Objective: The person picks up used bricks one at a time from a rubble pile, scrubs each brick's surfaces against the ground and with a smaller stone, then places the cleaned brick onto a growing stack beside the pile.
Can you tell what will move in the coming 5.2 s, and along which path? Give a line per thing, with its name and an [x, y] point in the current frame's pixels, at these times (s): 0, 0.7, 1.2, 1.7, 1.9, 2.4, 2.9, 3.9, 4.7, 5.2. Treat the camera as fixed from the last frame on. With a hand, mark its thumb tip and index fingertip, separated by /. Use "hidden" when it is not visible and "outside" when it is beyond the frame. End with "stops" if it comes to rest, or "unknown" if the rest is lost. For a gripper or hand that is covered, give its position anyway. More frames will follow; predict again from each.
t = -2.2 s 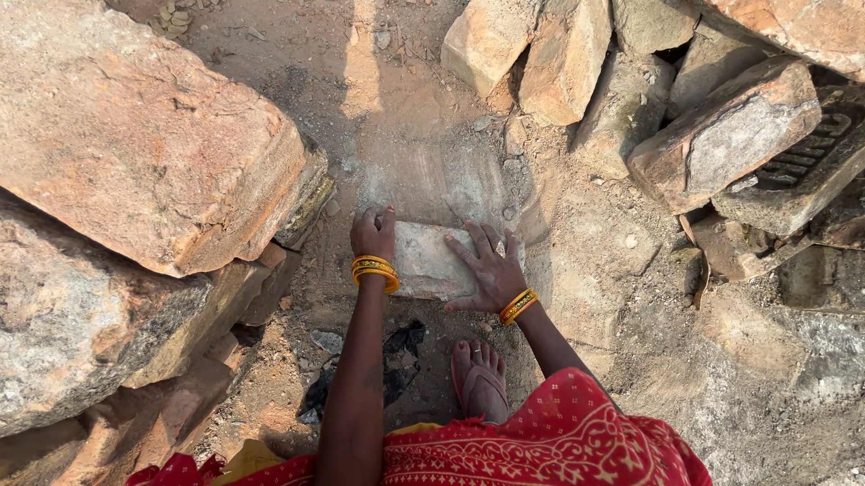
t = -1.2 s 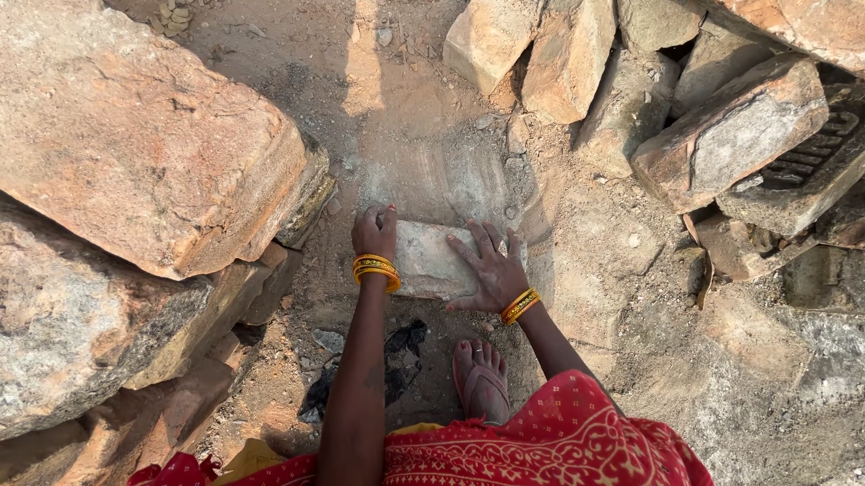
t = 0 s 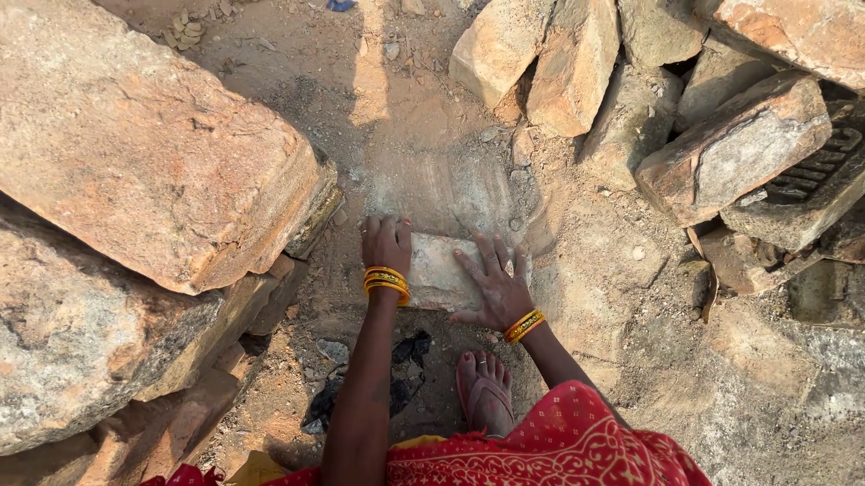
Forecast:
pale grey dusty brick: [447, 273] [455, 259] [465, 234] [460, 236] [459, 235] [457, 231] [459, 231] [443, 251] [442, 284] [445, 283]
left hand: [402, 221]/[393, 220] [444, 232]/[426, 215] [438, 201]/[426, 202] [435, 189]/[422, 184] [429, 188]/[419, 186] [413, 181]/[400, 201] [414, 181]/[406, 205] [386, 206]/[383, 194] [391, 223]/[381, 244] [400, 229]/[386, 239]
right hand: [450, 328]/[457, 253] [468, 306]/[460, 223] [472, 236]/[457, 198] [459, 218]/[469, 194] [449, 225]/[467, 200] [448, 250]/[456, 194] [501, 201]/[510, 201] [489, 257]/[502, 244] [485, 258]/[498, 242] [482, 260]/[492, 248]

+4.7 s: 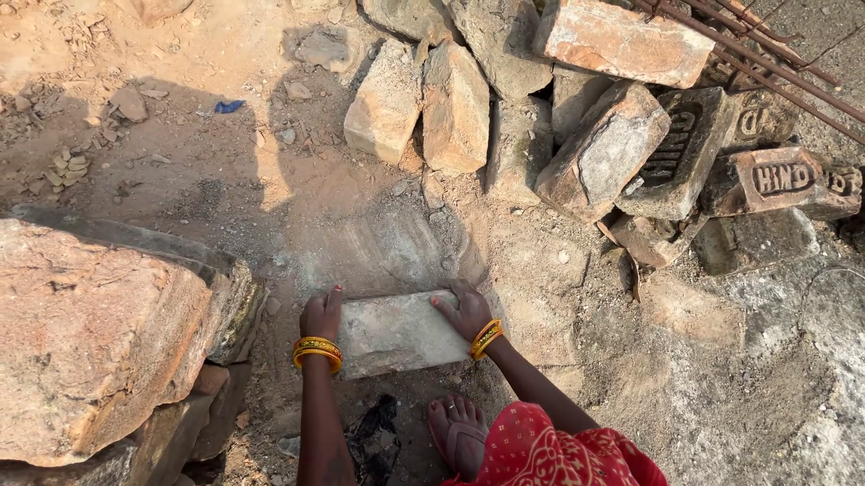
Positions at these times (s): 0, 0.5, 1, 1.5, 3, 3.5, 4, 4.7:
pale grey dusty brick: [400, 332] [403, 331] [407, 338] [406, 359] [427, 322] [415, 316] [429, 316] [451, 298]
left hand: [336, 284]/[332, 306] [344, 289]/[335, 300] [340, 302]/[336, 308] [350, 303]/[353, 300] [325, 303]/[359, 303] [327, 300]/[350, 300] [349, 280]/[354, 321] [396, 247]/[392, 278]
right hand: [433, 298]/[443, 277] [431, 300]/[439, 284] [444, 308]/[449, 293] [464, 349]/[465, 334] unknown

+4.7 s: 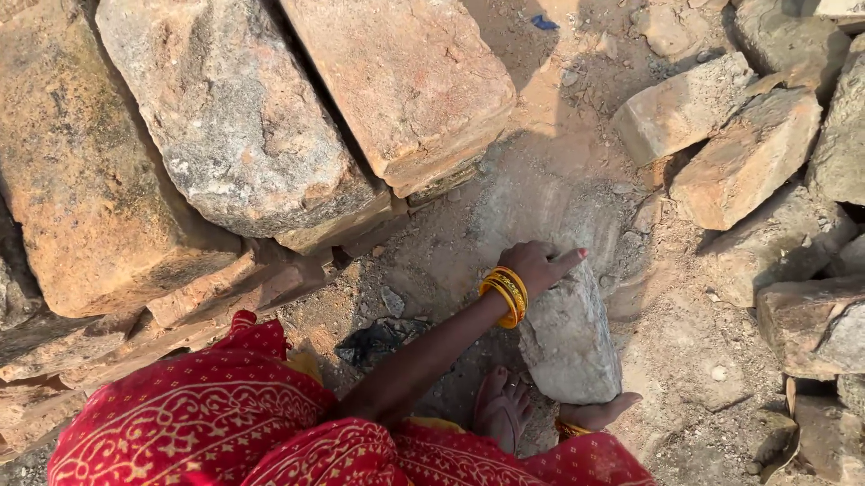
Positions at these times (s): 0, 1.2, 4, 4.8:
pale grey dusty brick: [568, 331] [561, 329] outside outside
left hand: [585, 257]/[547, 275] [566, 251]/[524, 276] unknown

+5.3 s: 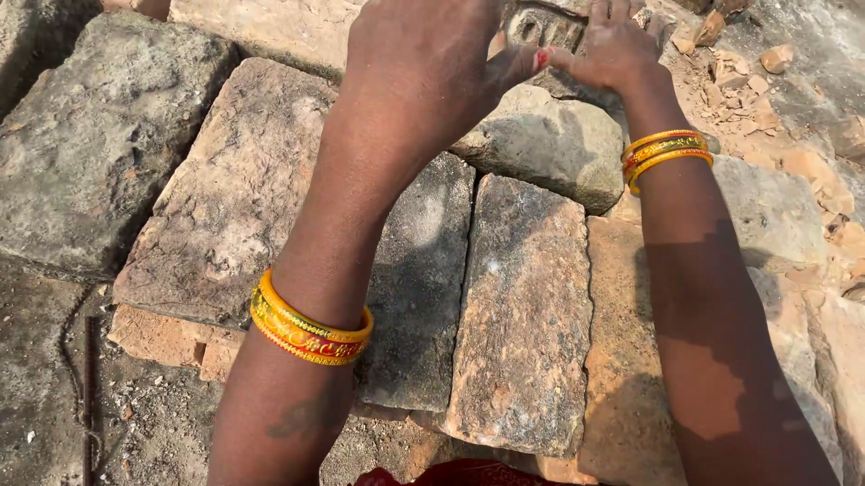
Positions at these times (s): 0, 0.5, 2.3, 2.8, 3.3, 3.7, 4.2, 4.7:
pale grey dusty brick: [568, 38] [554, 24] hidden [544, 82] [576, 84] hidden hidden hidden
left hand: [536, 56]/outside [551, 123]/[516, 62] [533, 158]/[498, 111] [523, 161]/[491, 111] [525, 185]/[495, 140] [516, 204]/[484, 153] [423, 202]/[405, 160] [679, 300]/[659, 237]

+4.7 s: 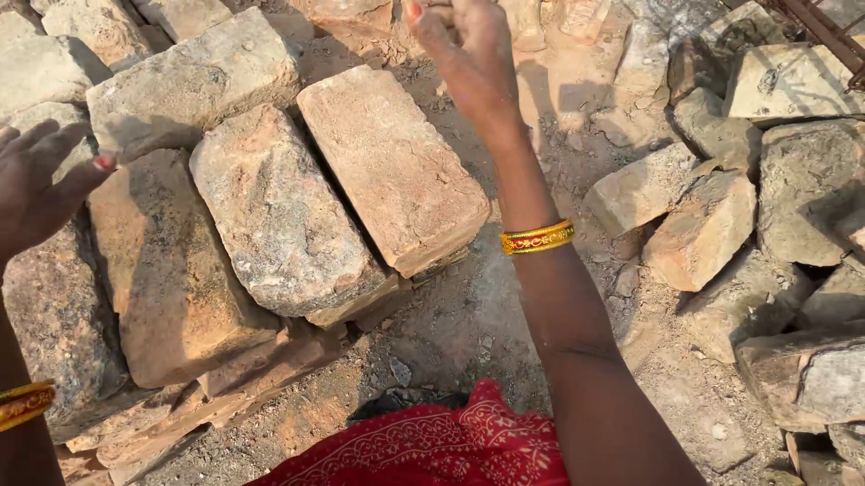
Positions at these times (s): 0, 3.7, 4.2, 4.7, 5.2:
orange-brown brick with grey mortar patch: [808, 381] [785, 356] [640, 336] [600, 328] [606, 322]
right hand: [409, 29]/[418, 12] [791, 350]/[842, 375] [528, 344]/[544, 316] [571, 307]/[588, 300] [572, 306]/[586, 302]

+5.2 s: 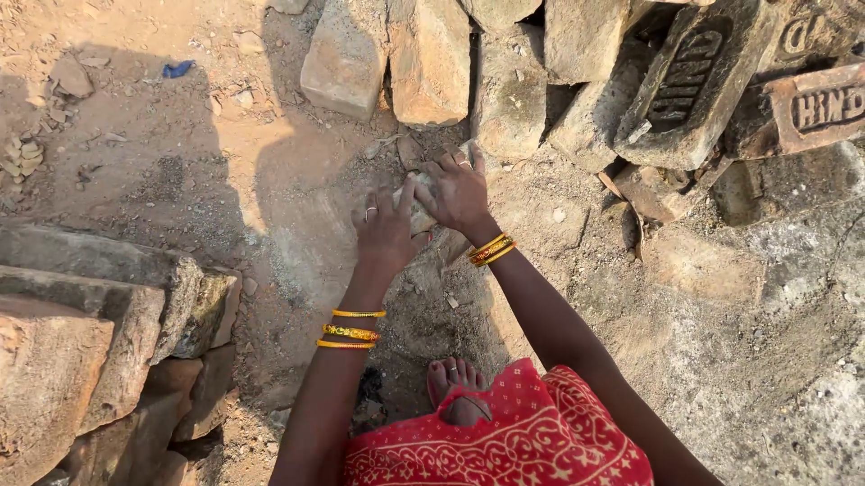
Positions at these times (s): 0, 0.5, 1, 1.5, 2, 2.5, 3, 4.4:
orange-brown brick with grey mortar patch: [426, 200] [428, 210] [471, 229] [477, 232] [470, 257] [485, 277] [482, 280] [423, 257]
left hand: [430, 235]/[409, 179] [430, 247]/[405, 189] [470, 293]/[462, 255] [449, 276]/[444, 246] [447, 260]/[436, 233] [464, 270]/[446, 245] [452, 259]/[445, 247] [316, 257]/[352, 252]
right hand: [412, 187]/[425, 167] [418, 189]/[430, 168] [479, 262]/[495, 232] [466, 199]/[479, 178] [462, 234]/[475, 213] [466, 299]/[480, 261] [476, 316]/[471, 279] [526, 194]/[481, 199]

